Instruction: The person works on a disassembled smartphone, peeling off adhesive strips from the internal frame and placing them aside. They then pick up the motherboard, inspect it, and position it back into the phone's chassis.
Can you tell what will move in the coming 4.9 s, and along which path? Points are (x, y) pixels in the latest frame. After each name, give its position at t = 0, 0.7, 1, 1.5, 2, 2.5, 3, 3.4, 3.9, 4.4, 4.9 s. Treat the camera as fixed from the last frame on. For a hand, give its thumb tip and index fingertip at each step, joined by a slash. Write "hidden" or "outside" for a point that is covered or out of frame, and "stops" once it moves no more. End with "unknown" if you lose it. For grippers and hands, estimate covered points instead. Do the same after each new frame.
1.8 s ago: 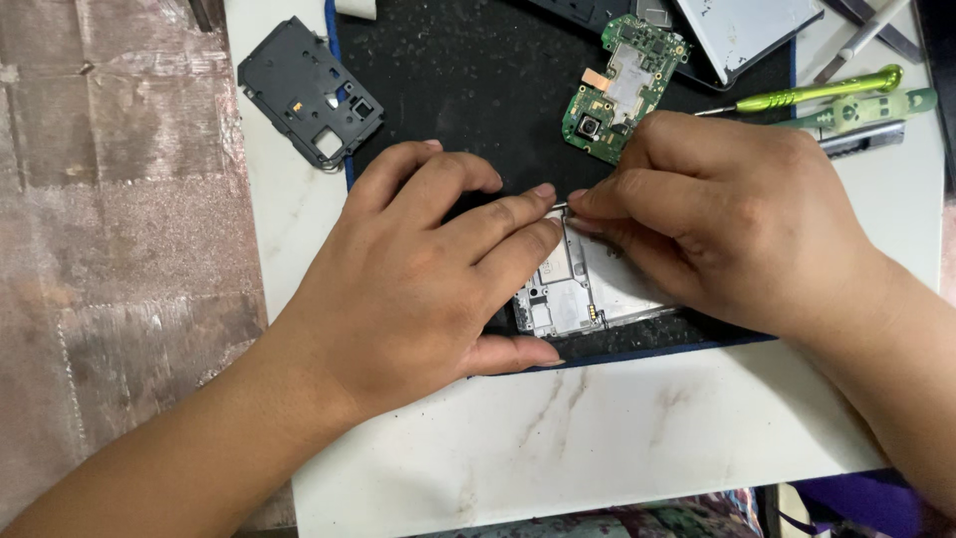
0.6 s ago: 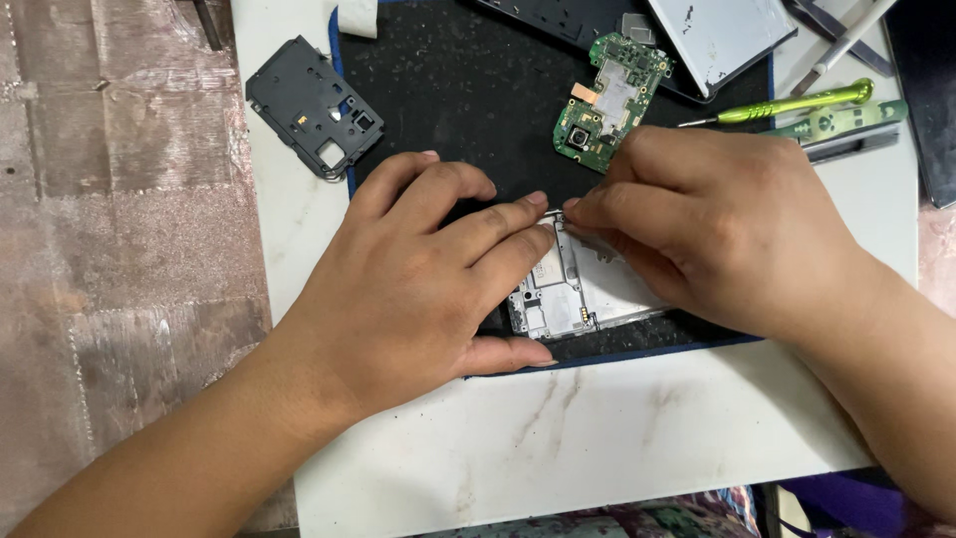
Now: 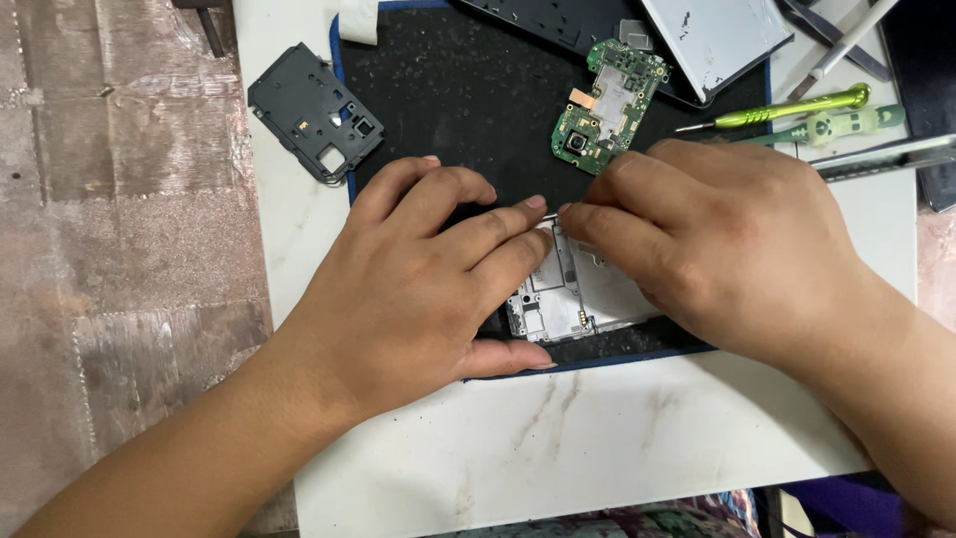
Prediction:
silver utility knife: (844, 167) (811, 144) (815, 147) (802, 135) (791, 129) (796, 140) (806, 153) (803, 149) (792, 135) (797, 150) (803, 153)
right hand: (616, 241)/(580, 215) (595, 245)/(584, 220) (590, 233)/(589, 215) (588, 244)/(595, 222) (586, 254)/(595, 229) (582, 251)/(589, 226) (586, 241)/(587, 226) (588, 244)/(591, 229) (592, 256)/(588, 228) (588, 249)/(587, 228) (586, 248)/(592, 228)

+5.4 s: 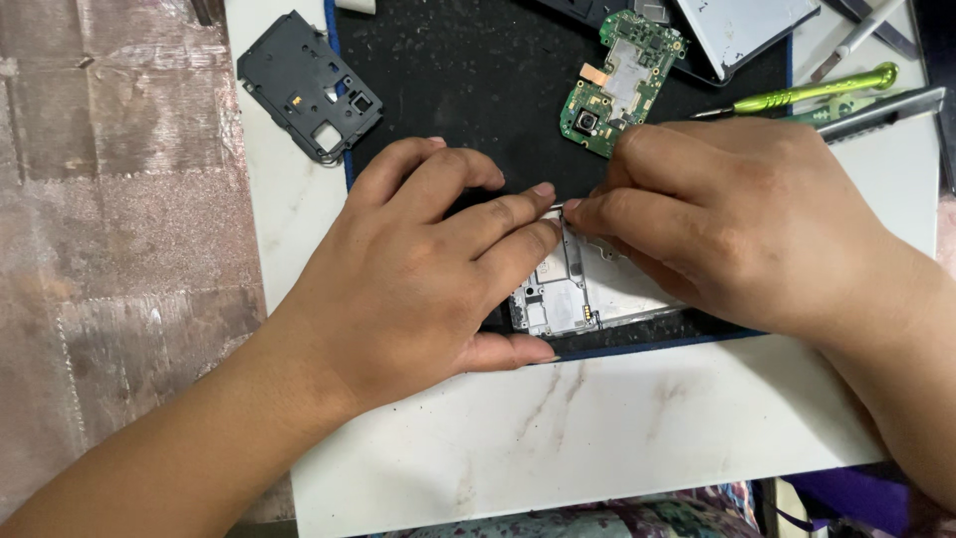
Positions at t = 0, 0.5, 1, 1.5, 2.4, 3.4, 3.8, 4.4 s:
phone chassis frame: (620, 281) (620, 281) (620, 281) (620, 281) (666, 254) (659, 269) (649, 268) (677, 227)
silver utility knife: (839, 129) (833, 118) (824, 135) (822, 107) outside (833, 195) (826, 263) (892, 235)
left hand: (547, 368)/(548, 226) (550, 369)/(551, 222) (562, 263)/(535, 219) (489, 184)/(470, 177) (582, 392)/(593, 186) (554, 322)/(551, 228) (544, 312)/(542, 227) (552, 220)/(535, 60)
right hand: (596, 232)/(629, 221) (608, 236)/(605, 205) (562, 239)/(578, 224) (708, 140)/(682, 130) (860, 33)/(865, 5) (781, 232)/(792, 170) (801, 382)/(763, 237) (775, 226)/(803, 189)

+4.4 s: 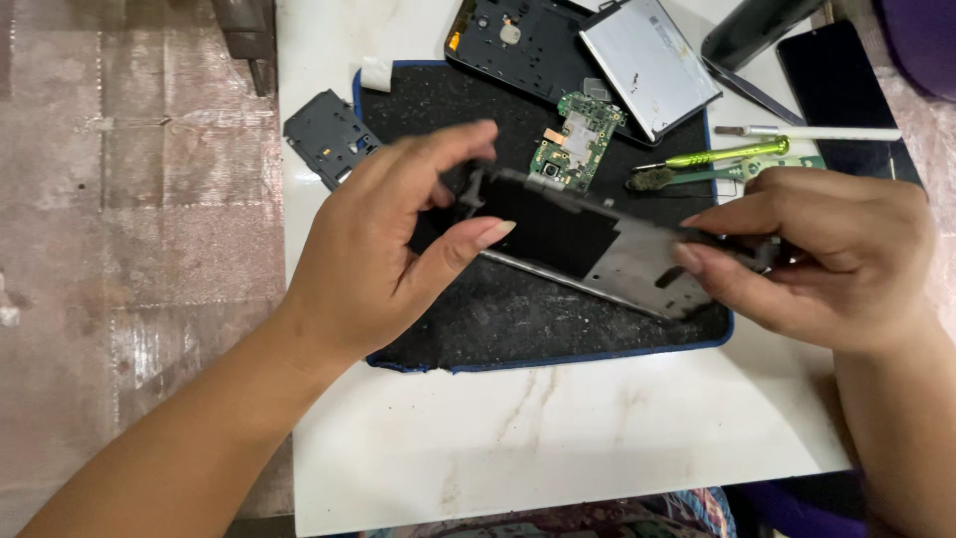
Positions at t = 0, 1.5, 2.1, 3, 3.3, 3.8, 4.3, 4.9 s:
phone chassis frame: (605, 247) (544, 336) stops
silver utility knife: (769, 251) (671, 184) (770, 186) (809, 197) (803, 194) (799, 202) (802, 208) (801, 213)
left hand: (504, 235)/(489, 130) (581, 424)/(477, 137) (577, 421)/(553, 182) (580, 420)/(557, 183) (577, 421)/(566, 181) (575, 416)/(564, 187) stops
right hand: (686, 249)/(704, 221) (584, 191)/(588, 176) (560, 237)/(566, 218) (570, 252)/(573, 228) (570, 254)/(573, 227) (565, 263)/(569, 239) (569, 274)/(577, 254) (569, 287)/(576, 265)

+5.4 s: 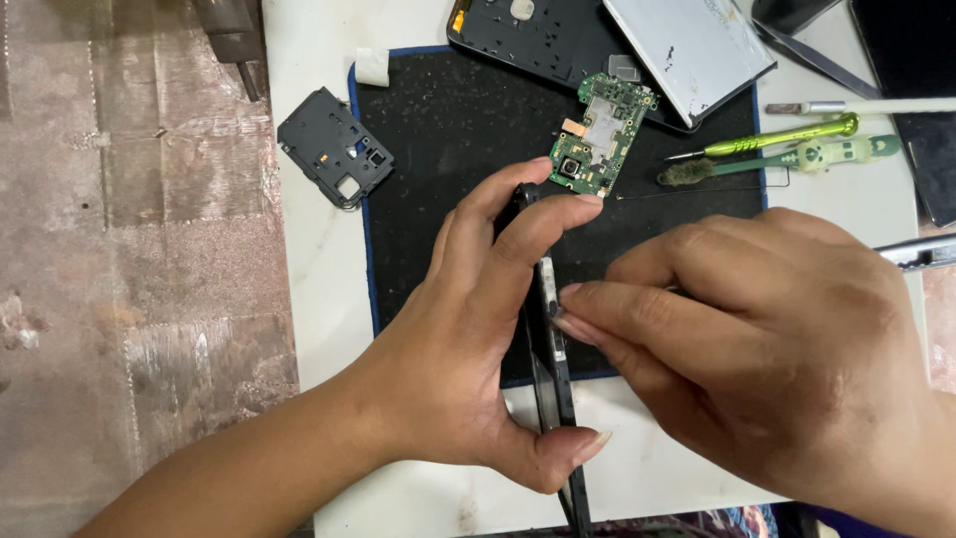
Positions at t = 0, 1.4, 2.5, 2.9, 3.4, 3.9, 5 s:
phone chassis frame: (553, 366) (549, 365) (529, 370) (525, 356) (532, 362) (549, 255) (816, 195)
silver utility knife: (893, 256) (724, 296) (703, 233) (623, 257) (618, 275) (703, 212) (758, 282)
left hand: (589, 457)/(574, 208) (578, 451)/(578, 206) (548, 460)/(524, 177) (546, 457)/(499, 156) (562, 466)/(514, 159) (534, 287)/(415, 77) (453, 220)/(444, 141)
right hand: (593, 342)/(592, 317) (626, 265)/(638, 232) (580, 250)/(622, 216) (596, 252)/(629, 241) (595, 307)/(600, 242) (623, 273)/(604, 223) (798, 233)/(659, 213)

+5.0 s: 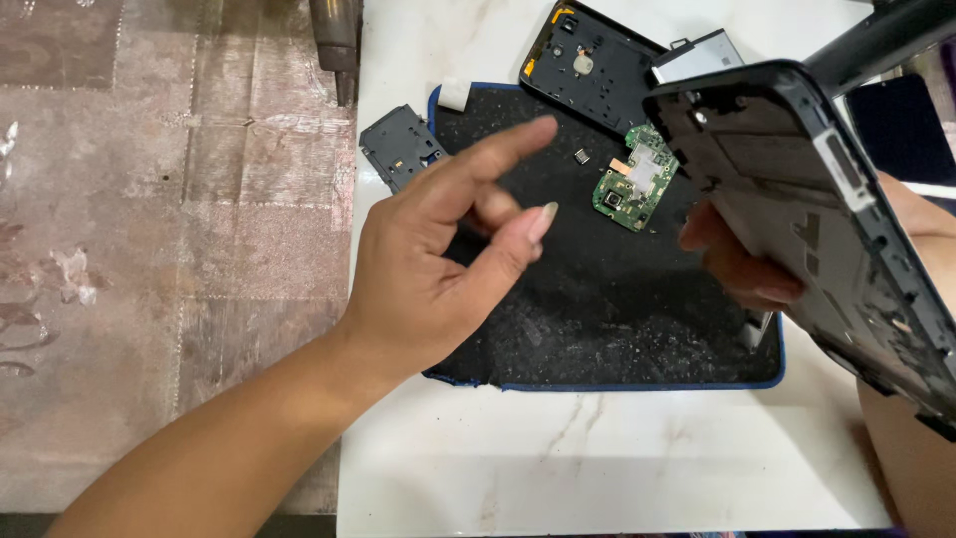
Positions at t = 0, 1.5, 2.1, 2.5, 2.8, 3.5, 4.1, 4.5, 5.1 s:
phone chassis frame: (814, 247) (632, 324) (613, 319) stops
silver utility knife: (757, 323) (773, 246) (769, 227) stops
small earpiece speaker: (581, 155) (581, 155) (587, 158) (563, 241) (520, 272) (521, 278) (531, 279) (534, 283) (540, 288)
left hand: (545, 223)/(544, 160) (519, 364)/(541, 305) (526, 378)/(577, 204) (545, 376)/(556, 216) (540, 378)/(554, 200) (538, 378)/(553, 199) (540, 382)/(557, 202) (543, 381)/(562, 206) (548, 387)/(567, 209)
right hand: (815, 261)/(691, 245) (709, 248)/(704, 216) (595, 160)/(597, 148) (588, 254)/(592, 233) (574, 287)/(544, 265) (548, 287)/(548, 269) (565, 293)/(549, 270) (564, 297)/(554, 275) (565, 299)/(563, 282)

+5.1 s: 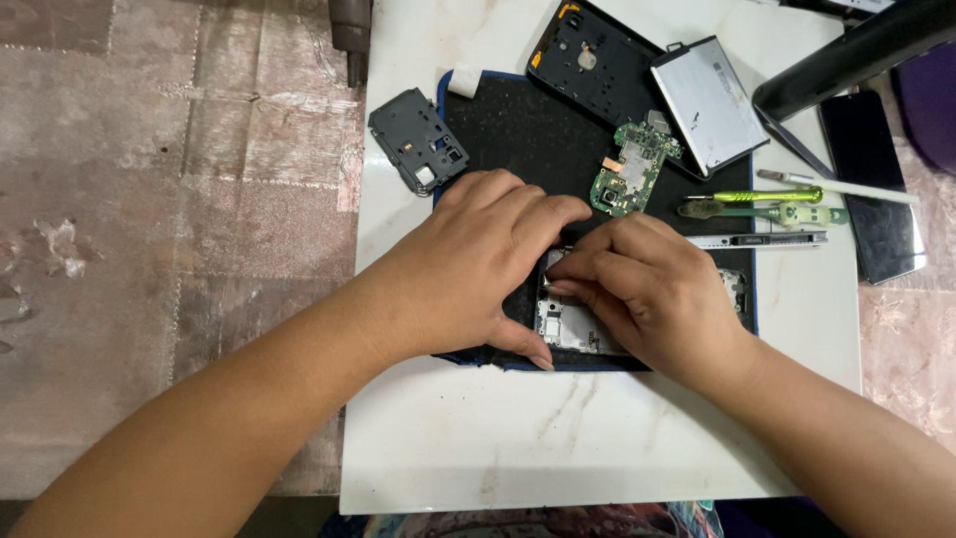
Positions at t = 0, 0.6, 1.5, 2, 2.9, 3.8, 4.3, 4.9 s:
green motherboard: (633, 169) (633, 169) (633, 169) (633, 169) (633, 169) (630, 163) (619, 160) (619, 222)
left hand: (547, 376)/(577, 209) (549, 366)/(578, 207) (548, 363)/(580, 207) (543, 361)/(582, 209) (550, 365)/(581, 212) (556, 366)/(577, 214) (578, 313)/(566, 197) (568, 241)/(575, 179)
right hand: (566, 294)/(567, 276) (564, 304)/(562, 284) (570, 327)/(556, 289) (577, 333)/(560, 294) (588, 307)/(574, 279) (622, 221)/(625, 176) (639, 219)/(637, 179) (691, 220)/(683, 202)

